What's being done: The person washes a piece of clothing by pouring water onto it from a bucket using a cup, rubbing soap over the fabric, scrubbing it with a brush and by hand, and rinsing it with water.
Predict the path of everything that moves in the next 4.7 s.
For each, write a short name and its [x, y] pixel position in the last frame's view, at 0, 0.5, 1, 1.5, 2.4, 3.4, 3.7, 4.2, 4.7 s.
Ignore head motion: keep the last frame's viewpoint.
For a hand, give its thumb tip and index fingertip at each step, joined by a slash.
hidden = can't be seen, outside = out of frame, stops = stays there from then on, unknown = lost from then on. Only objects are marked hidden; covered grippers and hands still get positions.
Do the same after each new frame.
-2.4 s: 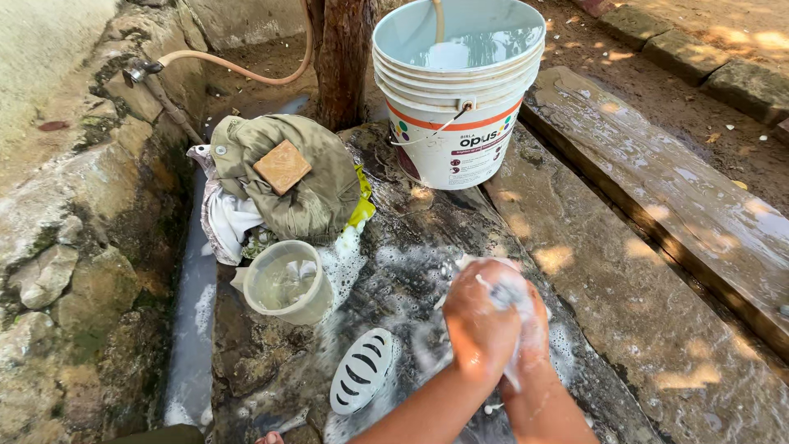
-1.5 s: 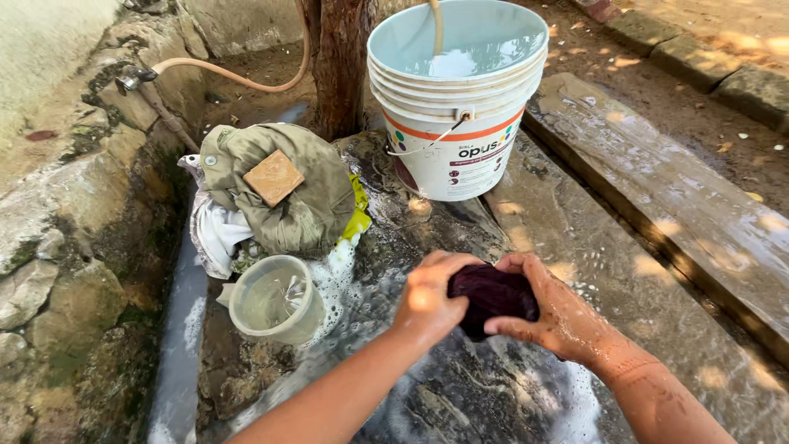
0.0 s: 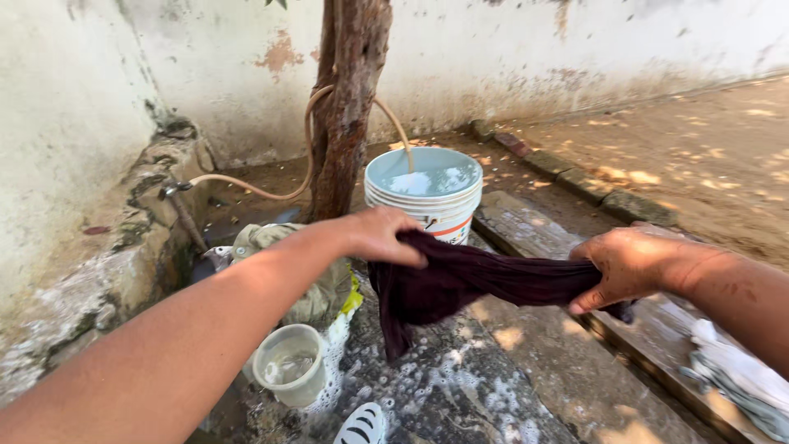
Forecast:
dark maroon garment: [462, 281] [464, 298] [465, 253] [422, 328] [444, 343] [415, 274] [415, 274] [449, 334] [434, 339]
translucent plastic mug: [292, 365] [292, 365] [292, 365] [276, 376] [333, 301] [427, 178] [413, 151] [383, 285] [331, 315]
left hand: [424, 261]/[429, 230] [413, 190]/[397, 192] [363, 198]/[371, 213] [247, 387]/[229, 384] [388, 327]/[384, 322] [420, 201]/[426, 172] [395, 145]/[391, 145] [367, 279]/[380, 271] [371, 318]/[370, 315]
right hand: [575, 312]/[575, 272] [605, 316]/[573, 279] [584, 229]/[590, 234] [393, 371]/[398, 366] [389, 391]/[400, 364] [437, 203]/[447, 184] [427, 215]/[445, 196] [410, 372]/[420, 354] [389, 384]/[395, 350]

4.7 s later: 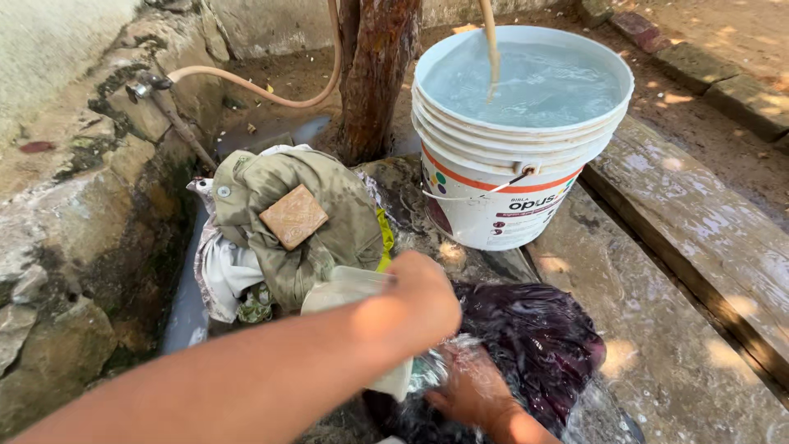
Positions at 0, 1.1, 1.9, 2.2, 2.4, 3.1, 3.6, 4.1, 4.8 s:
dark maroon garment: [512, 352] [490, 313] [495, 351] [505, 352] [507, 349] [479, 328] [479, 328] [479, 328] [486, 354]
translucent plastic mug: [357, 323] hidden [434, 265] [354, 386] [368, 360] [525, 56] [536, 38] [549, 18] [311, 362]
left hand: [420, 315]/[419, 306] [514, 141]/[522, 109] [384, 221]/[414, 201] [377, 332]/[397, 326] [406, 325]/[410, 321] [489, 52]/[539, 4] [515, 133]/[519, 114] outside [281, 349]/[309, 315]
right hand: [435, 386]/[447, 337] [550, 135]/[579, 108] [447, 377]/[460, 366] [431, 377]/[460, 324] [426, 380]/[448, 326] [558, 137]/[584, 102] [556, 127]/[579, 95] [516, 282]/[509, 282] [431, 402]/[464, 358]

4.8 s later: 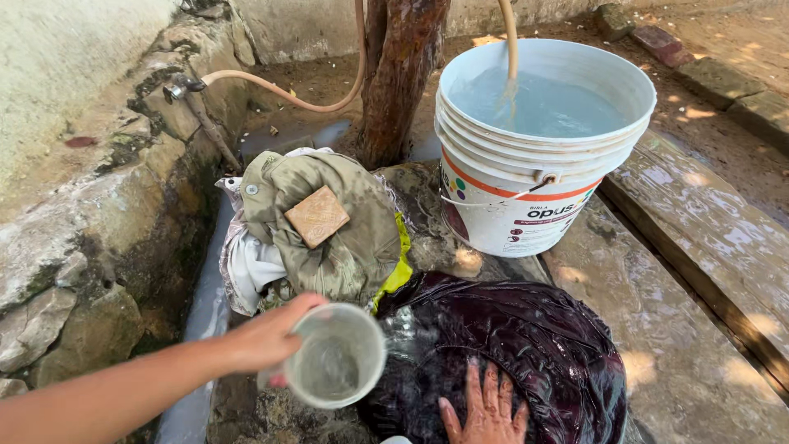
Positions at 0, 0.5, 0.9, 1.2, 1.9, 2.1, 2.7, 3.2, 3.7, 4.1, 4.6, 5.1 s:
dark maroon garment: [499, 355] [489, 357] [515, 358] [564, 272] [578, 304] [587, 331] [625, 315] [652, 246] [633, 233] [633, 231] [619, 239] [620, 237]
translucent plastic mug: [333, 355] [301, 367] [301, 367] [301, 367] [301, 367] [304, 360] [595, 178] outside [517, 83] [563, 94] [701, 33] [766, 30]
left hand: [306, 341]/[333, 310] [417, 410]/[416, 394] [408, 409]/[408, 373] [452, 220]/[447, 190] [310, 318]/[303, 281] [284, 360]/[276, 330] [564, 146]/[547, 118] outside/[786, 43] [534, 131]/[523, 117] [510, 98]/[506, 104] [654, 7]/outside [734, 18]/[733, 23]
right hand: [444, 400]/[477, 359] [498, 406]/[515, 364] [573, 422]/[570, 352] [697, 288]/[645, 207] [652, 252]/[603, 204] [637, 281]/[591, 243] [656, 268]/[647, 233] [688, 195]/[688, 178] [663, 184]/[675, 168] [672, 182]/[674, 170] [678, 174]/[668, 165] [664, 193]/[665, 168]

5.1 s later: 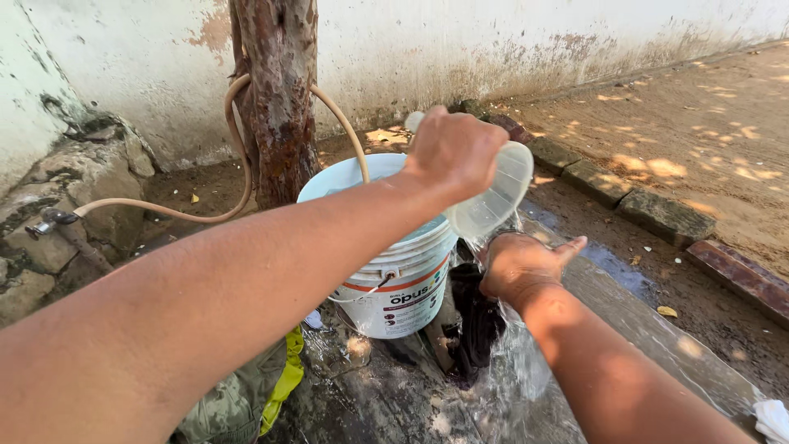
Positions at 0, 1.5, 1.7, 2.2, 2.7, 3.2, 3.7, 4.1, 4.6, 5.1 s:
dark maroon garment: [472, 321] [490, 319] [495, 318] [494, 319] [495, 322] [486, 318] [489, 326] [489, 326] [491, 326] [507, 284]
translucent plastic mug: [481, 185] [481, 194] [497, 186] [390, 225] [434, 186] [491, 162] [394, 229] [434, 189] [489, 164] [396, 216]
left hand: [485, 158]/[487, 160] [488, 168]/[487, 171] [515, 175]/[512, 182] [385, 216]/[387, 218] [407, 166]/[410, 153] [492, 175]/[508, 156] [394, 235]/[401, 226] [412, 169]/[413, 148] [490, 189]/[507, 165] [516, 336]/[496, 269]
right hand: [490, 283]/[491, 258] [502, 283]/[511, 267] [503, 281]/[513, 268] [518, 273]/[519, 266] [502, 282]/[509, 274] [502, 279]/[512, 266] [504, 290]/[515, 281] [499, 289]/[509, 277] [501, 286]/[508, 272] [519, 251]/[517, 226]

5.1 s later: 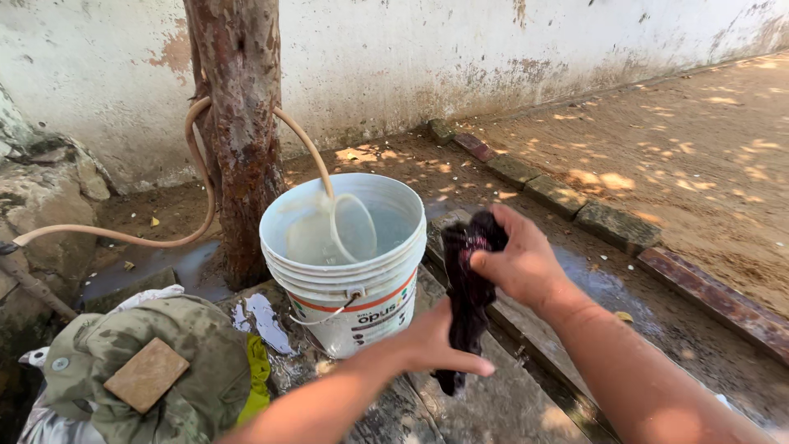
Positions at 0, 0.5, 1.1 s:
dark maroon garment: [467, 296] outside outside
left hand: [478, 348]/[459, 281] outside/[535, 442] outside
right hand: [478, 263]/[476, 238] outside outside

